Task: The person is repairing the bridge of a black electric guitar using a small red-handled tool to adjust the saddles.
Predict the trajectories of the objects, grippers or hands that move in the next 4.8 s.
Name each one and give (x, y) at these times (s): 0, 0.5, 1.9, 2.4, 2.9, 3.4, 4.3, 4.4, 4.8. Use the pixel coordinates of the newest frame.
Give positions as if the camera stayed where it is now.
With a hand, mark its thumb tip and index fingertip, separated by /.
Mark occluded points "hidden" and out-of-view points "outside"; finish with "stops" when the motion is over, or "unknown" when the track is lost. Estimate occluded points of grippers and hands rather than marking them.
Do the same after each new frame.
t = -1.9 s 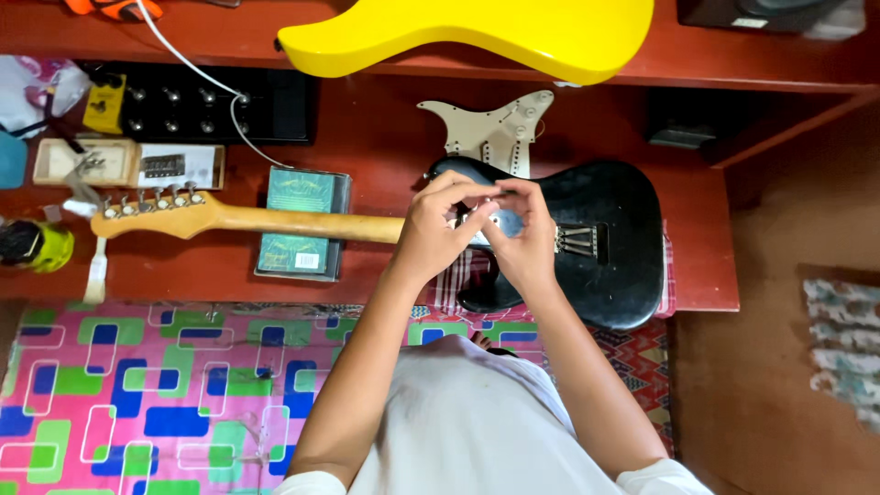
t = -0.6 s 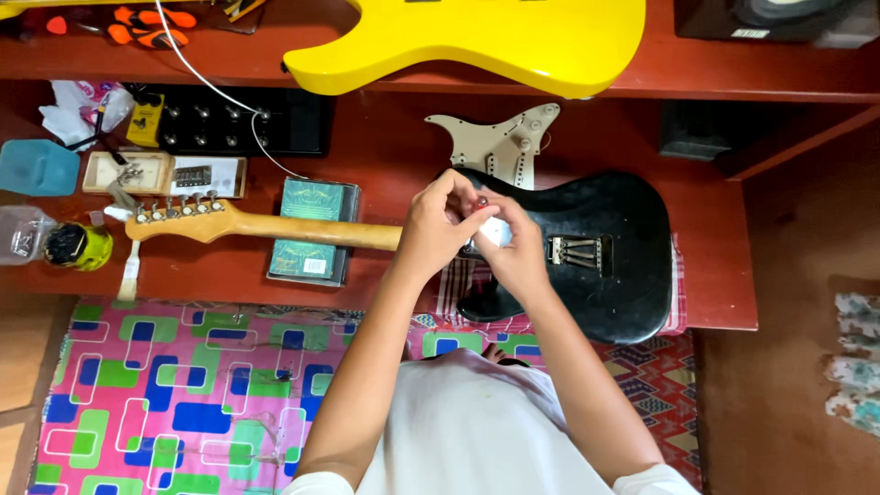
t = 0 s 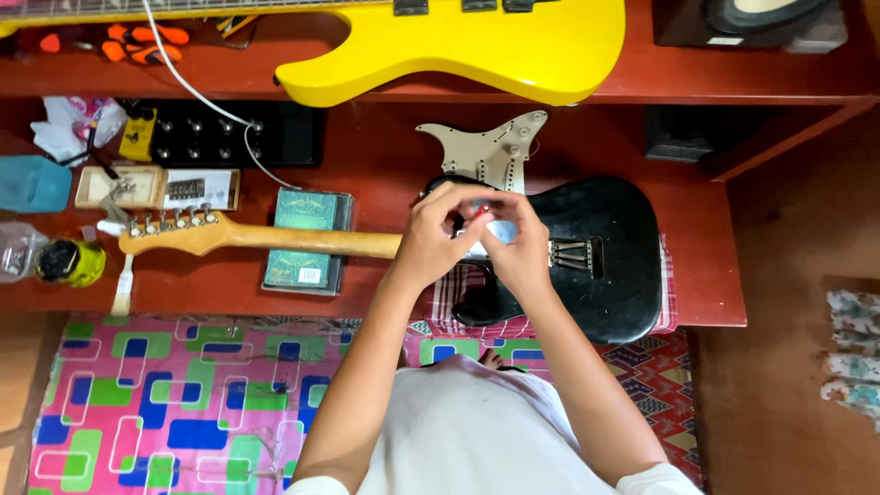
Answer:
small red-handled screwdriver: (481, 213) (483, 214) (473, 218) (481, 216) (495, 222) (484, 258) (153, 252) (118, 250) outside
left hand: (495, 218)/(497, 194) (484, 219)/(489, 205) (486, 227)/(476, 198) (491, 224)/(486, 200) (460, 262)/(464, 254) (457, 258)/(463, 252) (136, 257)/(130, 251) (97, 249)/(92, 241) outside
right hand: (479, 222)/(484, 196) (480, 233)/(486, 209) (474, 235)/(471, 213) (476, 229)/(470, 210) (488, 230)/(477, 201) (467, 261)/(468, 253) (140, 261)/(153, 258) (99, 258)/(117, 255) outside/(5, 253)

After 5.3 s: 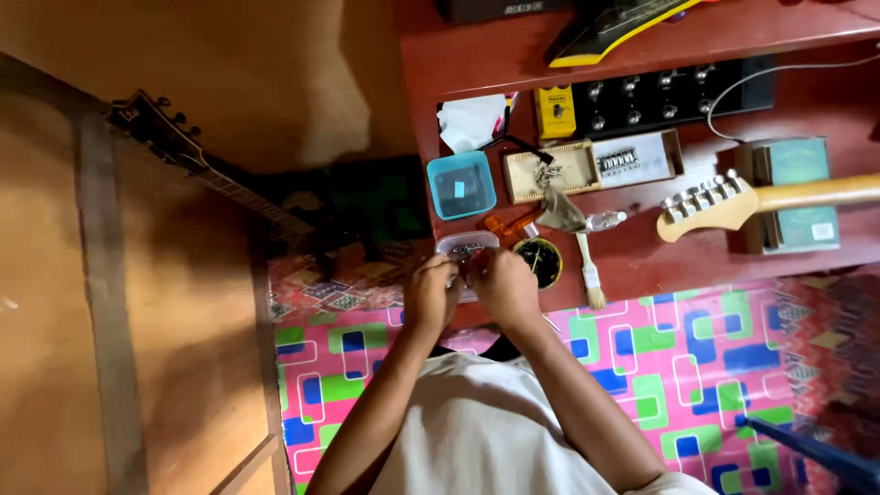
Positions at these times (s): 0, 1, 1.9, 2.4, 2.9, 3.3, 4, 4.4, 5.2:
small red-handled screwdriver: (483, 261) outside outside outside outside outside outside outside outside
left hand: (463, 278)/(462, 275) (759, 282)/(759, 278) outside outside outside outside outside outside outside
right hand: (471, 262)/(483, 274) outside/(862, 255) outside outside outside outside outside outside outside

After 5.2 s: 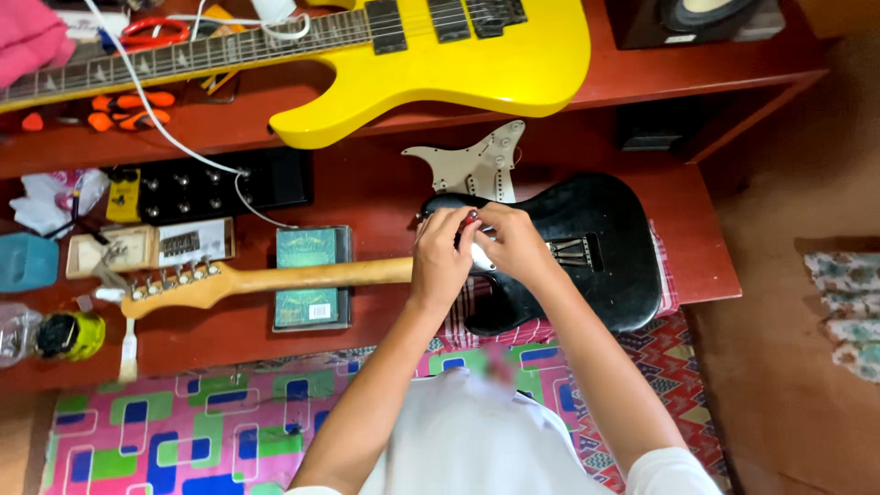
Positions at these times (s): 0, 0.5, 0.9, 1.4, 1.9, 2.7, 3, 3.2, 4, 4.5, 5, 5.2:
small red-handled screwdriver: (470, 219) (478, 237) (473, 247) (483, 248) (471, 250) (467, 250) (466, 247) (464, 249) (461, 237) (452, 227) (467, 225) (463, 226)
left hand: (476, 223)/(473, 209) (454, 249)/(463, 227) (461, 253)/(466, 248) (462, 253)/(467, 250) (456, 264)/(456, 246) (466, 277)/(456, 253) (468, 273)/(459, 245) (465, 254)/(464, 252) (472, 242)/(476, 238) (457, 237)/(463, 225) (472, 227)/(474, 238) (471, 226)/(470, 234)
right hand: (474, 222)/(470, 226) (486, 234)/(499, 243) (498, 241)/(506, 252) (500, 238)/(510, 254) (491, 240)/(496, 250) (491, 247)/(500, 258) (484, 234)/(494, 244) (485, 253)/(490, 251) (472, 233)/(488, 232) (448, 222)/(474, 222) (468, 219)/(487, 221) (465, 220)/(479, 214)

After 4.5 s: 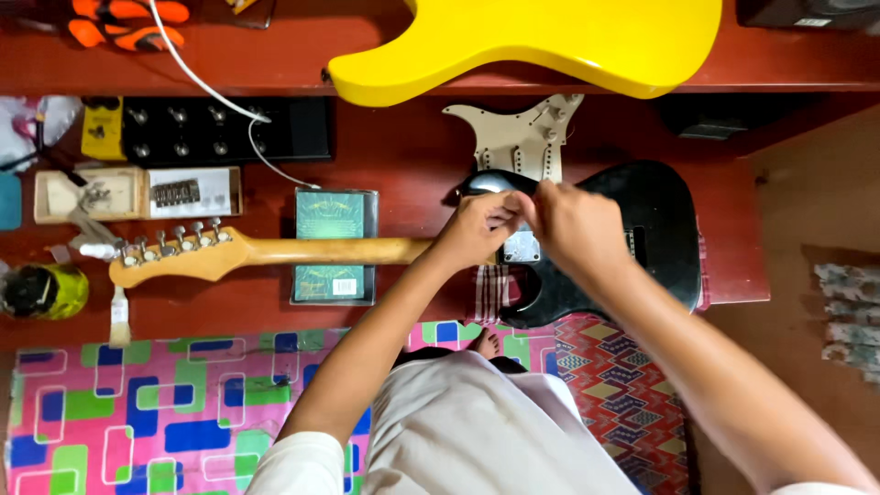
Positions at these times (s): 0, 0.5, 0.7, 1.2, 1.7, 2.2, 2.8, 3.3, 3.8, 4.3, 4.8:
small red-handled screwdriver: (520, 209) (539, 210) (537, 212) (530, 208) (547, 221) (544, 209) (542, 213) (540, 216) (540, 210) (540, 203) (543, 203)
left hand: (522, 221)/(529, 208) (544, 213)/(542, 224) (545, 211)/(541, 220) (558, 199)/(558, 199) (562, 185)/(546, 221) (569, 162)/(549, 207) (538, 186)/(538, 214) (568, 178)/(539, 200) (557, 197)/(554, 211) (555, 212)/(568, 195) (551, 210)/(561, 188)
right hand: (520, 205)/(547, 207) (546, 204)/(561, 207) (544, 206)/(557, 199) (519, 223)/(509, 229) (524, 231)/(530, 241) (529, 228)/(531, 244) (527, 238)/(537, 244) (527, 230)/(534, 240) (537, 241)/(527, 236) (523, 232)/(531, 237) (543, 214)/(543, 203)

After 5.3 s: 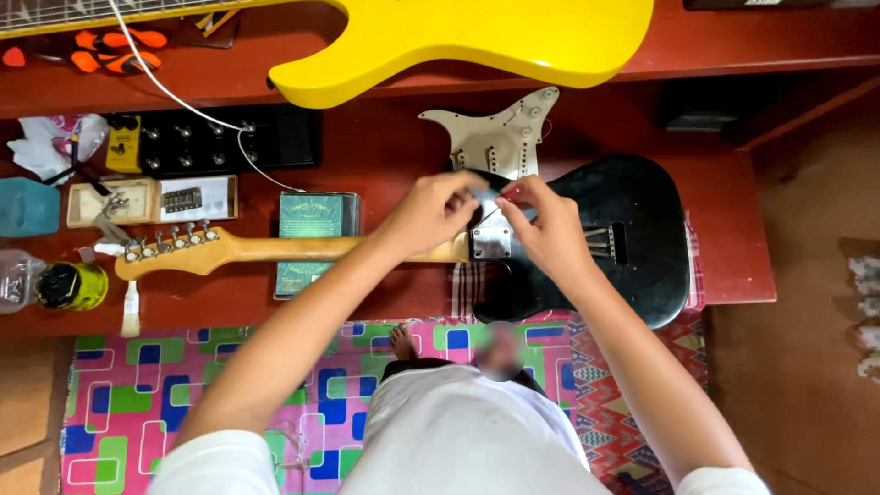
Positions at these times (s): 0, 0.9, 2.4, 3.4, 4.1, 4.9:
small red-handled screwdriver: (506, 198) (489, 227) (468, 210) (486, 200) (485, 182) (488, 203)
left hand: (476, 206)/(488, 187) (476, 251)/(474, 223) (475, 222)/(479, 227) (488, 209)/(487, 214) (480, 195)/(476, 204) (486, 211)/(492, 217)
right hand: (501, 207)/(506, 196) (523, 226)/(535, 235) (477, 225)/(483, 208) (484, 182)/(516, 207) (472, 186)/(504, 190) (495, 203)/(519, 200)

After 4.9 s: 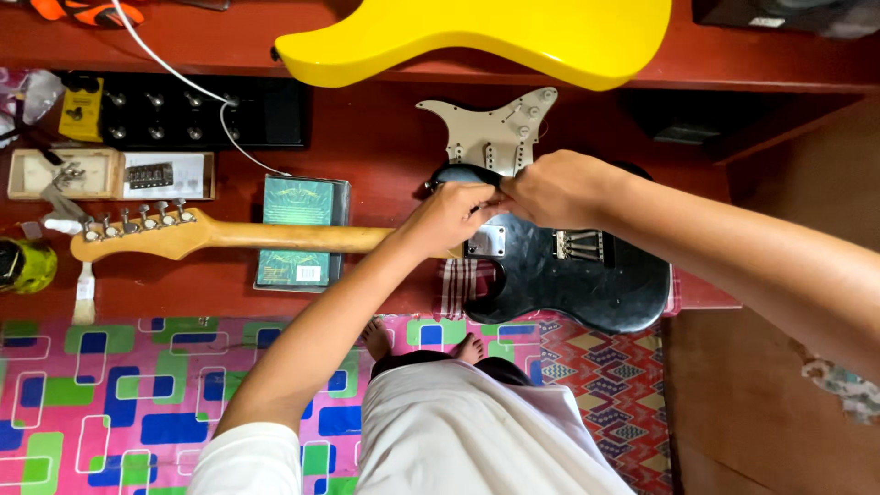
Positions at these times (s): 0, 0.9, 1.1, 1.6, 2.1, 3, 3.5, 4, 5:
left hand: (495, 207)/(500, 213) (501, 204)/(499, 206) (503, 206)/(510, 207) (488, 206)/(498, 165) (510, 208)/(520, 195) (521, 166)/(496, 193) (523, 187)/(535, 167) (502, 197)/(509, 185) (504, 191)/(509, 190)
right hand: (506, 198)/(529, 197) (503, 178)/(528, 203) (504, 192)/(526, 193) (483, 189)/(502, 196) (495, 217)/(494, 217) (495, 218)/(494, 230) (497, 225)/(504, 234) (496, 212)/(496, 219) (497, 224)/(504, 238)

